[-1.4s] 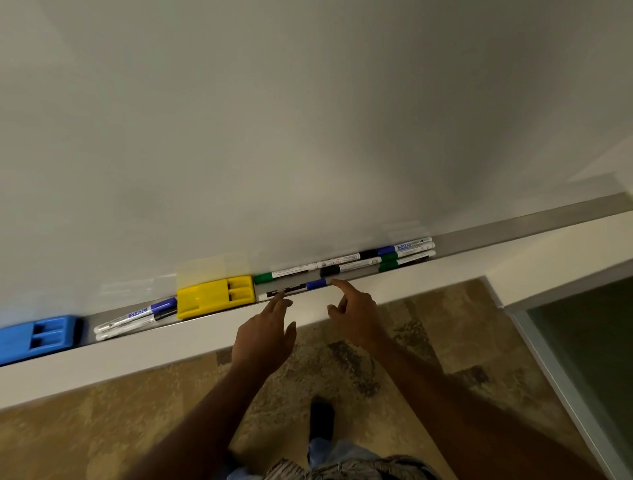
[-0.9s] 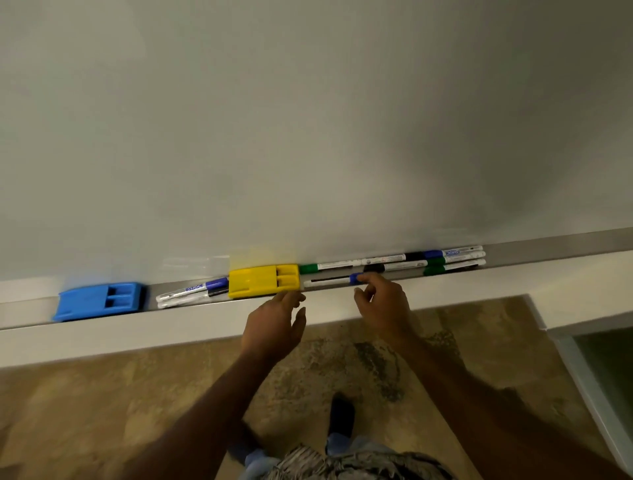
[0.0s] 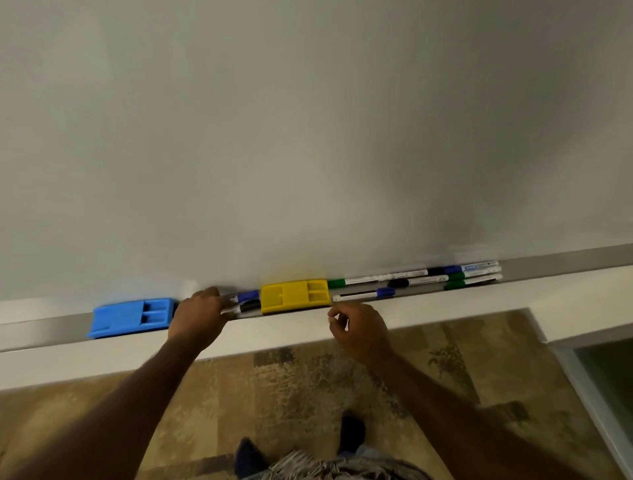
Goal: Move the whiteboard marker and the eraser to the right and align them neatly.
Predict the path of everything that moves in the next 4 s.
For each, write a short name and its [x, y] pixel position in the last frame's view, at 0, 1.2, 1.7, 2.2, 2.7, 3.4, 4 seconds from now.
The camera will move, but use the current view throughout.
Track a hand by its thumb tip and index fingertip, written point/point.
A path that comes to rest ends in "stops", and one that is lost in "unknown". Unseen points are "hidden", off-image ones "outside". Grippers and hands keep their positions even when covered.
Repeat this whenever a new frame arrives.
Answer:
white marker with black cap: [228, 310] [402, 298] [423, 288] stops
white marker with black cap: [418, 281] [418, 281] [418, 281] [418, 281] [420, 280] [419, 277] [423, 264]
left hand: [236, 310]/[236, 299] [386, 307]/[386, 300] [412, 287]/[412, 283] [414, 290]/[412, 284] [397, 279]/[398, 276] [409, 271]/[400, 264] [430, 261]/[429, 254]
right hand: [330, 318]/[329, 314] [413, 287]/[418, 287] [452, 286]/[451, 285] [458, 283]/[459, 281] [455, 280]/[456, 277] [449, 279]/[447, 276] [427, 268]/[429, 258]

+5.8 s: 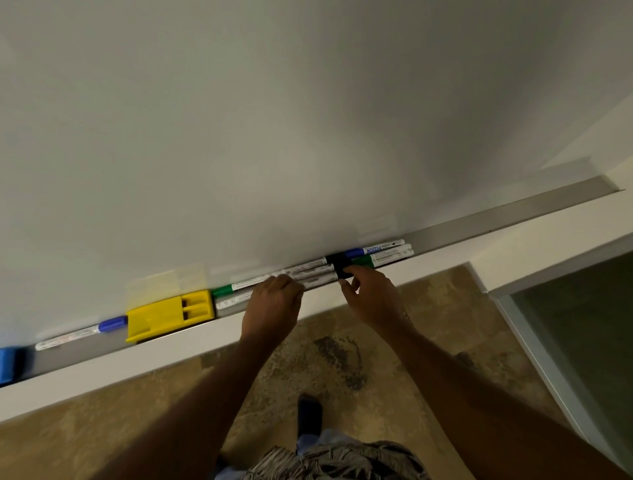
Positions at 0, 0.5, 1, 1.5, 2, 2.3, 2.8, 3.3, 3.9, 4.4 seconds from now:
white marker with blue cap: [376, 248] [376, 248] [376, 248] [376, 248] [376, 248] [376, 248] [376, 246] [379, 244] [378, 233] [265, 264]
left hand: [296, 295]/[299, 291] [246, 318]/[248, 313] [238, 304]/[241, 303] [231, 308]/[240, 299] [232, 300]/[238, 296] [269, 284]/[273, 281] [351, 267]/[349, 253] [360, 266]/[356, 251] [345, 256]/[343, 248] [268, 260]/[264, 262]
right hand: [341, 278]/[345, 267] [302, 293]/[304, 288] [277, 304]/[279, 279] [272, 308]/[276, 284] [308, 283]/[312, 281] [366, 251]/[371, 246] [391, 248]/[401, 237] [397, 236]/[403, 229] [396, 216]/[404, 206] [279, 249]/[286, 230]

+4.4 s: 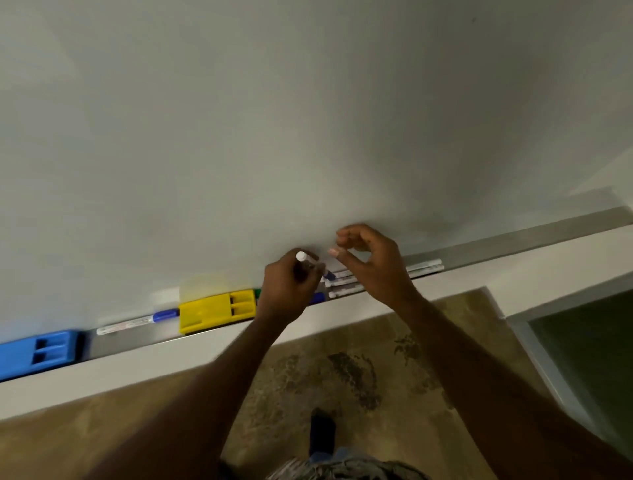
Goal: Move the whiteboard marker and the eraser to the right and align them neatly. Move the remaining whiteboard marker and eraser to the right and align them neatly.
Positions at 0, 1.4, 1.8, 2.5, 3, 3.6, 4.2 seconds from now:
white marker with blue cap: [315, 266] [281, 297] [286, 295] stops
white marker with blue cap: [139, 322] [139, 322] [139, 322] [132, 322] [131, 325] [132, 334] [136, 332]
left hand: [319, 262]/[315, 264] [273, 300]/[277, 292] [262, 301]/[268, 293] [126, 338]/[126, 323] [136, 336]/[142, 322] [141, 337]/[145, 322] [141, 339]/[146, 328]
right hand: [333, 251]/[338, 236] [313, 292]/[313, 286] [324, 287]/[318, 282] [214, 313]/[211, 314] [207, 325]/[206, 325] [234, 315]/[235, 318] [247, 314]/[246, 313]

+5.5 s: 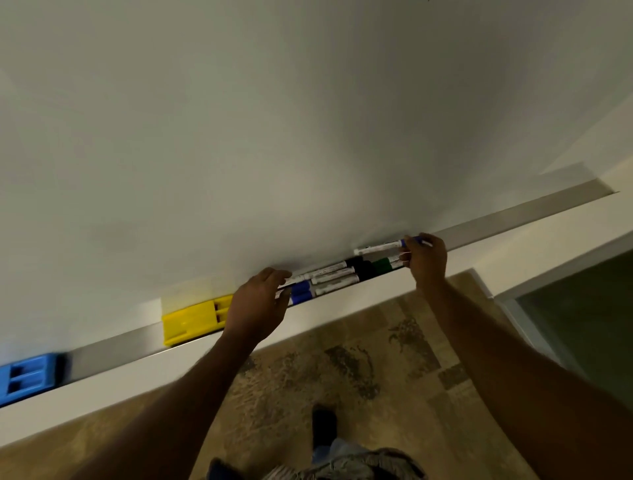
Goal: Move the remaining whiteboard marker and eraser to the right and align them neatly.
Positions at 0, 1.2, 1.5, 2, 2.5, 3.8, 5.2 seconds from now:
white marker with green cap: [274, 284] [274, 284] [274, 286] [271, 288] [271, 287] [273, 286] [417, 236]
left hand: [288, 290]/[290, 273] [252, 292]/[251, 294] [245, 297]/[241, 300] [239, 297]/[238, 298] [239, 297]/[237, 300] [238, 300]/[236, 305] [363, 263]/[358, 259]
right hand: [406, 240]/[416, 237] [327, 269]/[327, 268] [302, 287]/[300, 277] [296, 282]/[293, 278] [296, 278]/[296, 286] [294, 276]/[298, 278] [424, 230]/[430, 233]

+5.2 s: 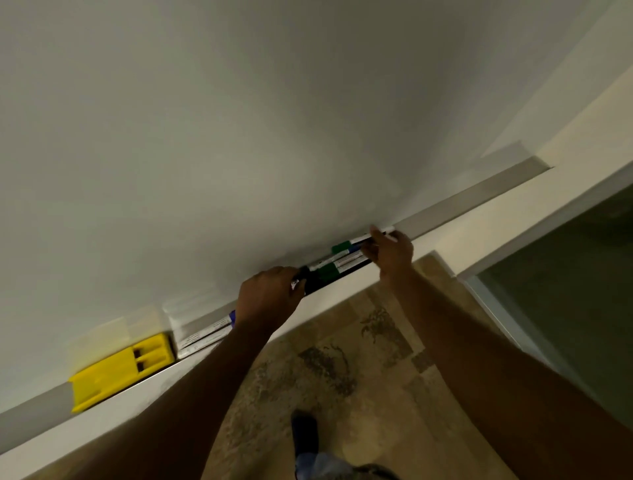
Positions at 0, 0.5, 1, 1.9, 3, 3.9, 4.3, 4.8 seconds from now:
white marker with blue cap: [338, 256] [338, 256] [338, 256] [339, 253] [239, 300] [209, 319] [213, 316] [213, 316]
white marker with green cap: [363, 239] [396, 234] stops
left hand: [303, 279]/[300, 274] [290, 286]/[287, 279] [302, 281]/[299, 271] [322, 282]/[308, 261] [217, 322]/[218, 302] [192, 344]/[193, 334] [206, 342]/[205, 329] [210, 336]/[206, 322]
right hand: [368, 232]/[374, 234] [398, 218]/[418, 217] [394, 221]/[401, 219] [355, 240]/[361, 250] [267, 282]/[272, 281] [250, 308]/[247, 300] [260, 322]/[263, 306] [271, 325]/[278, 288]

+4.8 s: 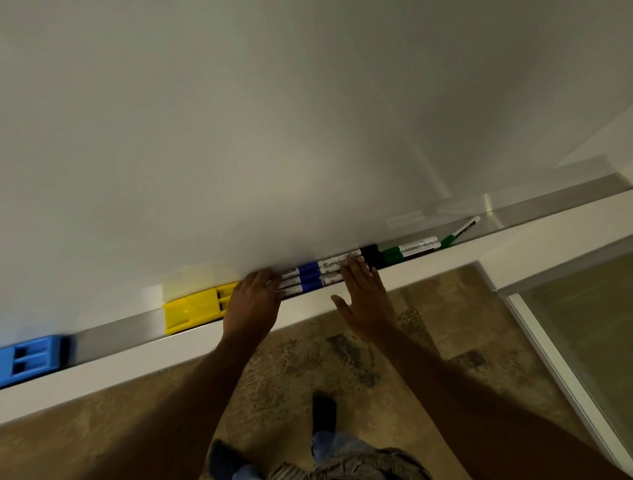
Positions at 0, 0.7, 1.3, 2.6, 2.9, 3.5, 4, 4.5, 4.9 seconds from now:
white marker with green cap: [460, 232] [460, 232] [461, 230] [408, 238] stops
left hand: [280, 292]/[277, 280] [280, 305]/[280, 293] [302, 292]/[304, 282] [352, 267]/[352, 263] [340, 274]/[342, 270] [331, 305]/[317, 275] [335, 312]/[309, 275] [288, 310]/[286, 294] [215, 332]/[213, 321]
right hand: [334, 293]/[345, 260] [330, 302]/[342, 263] [427, 238]/[430, 233] [416, 248]/[406, 235] [418, 249]/[406, 236] [413, 245]/[433, 229] [411, 250]/[432, 230] [385, 260]/[385, 255] [300, 301]/[302, 297]

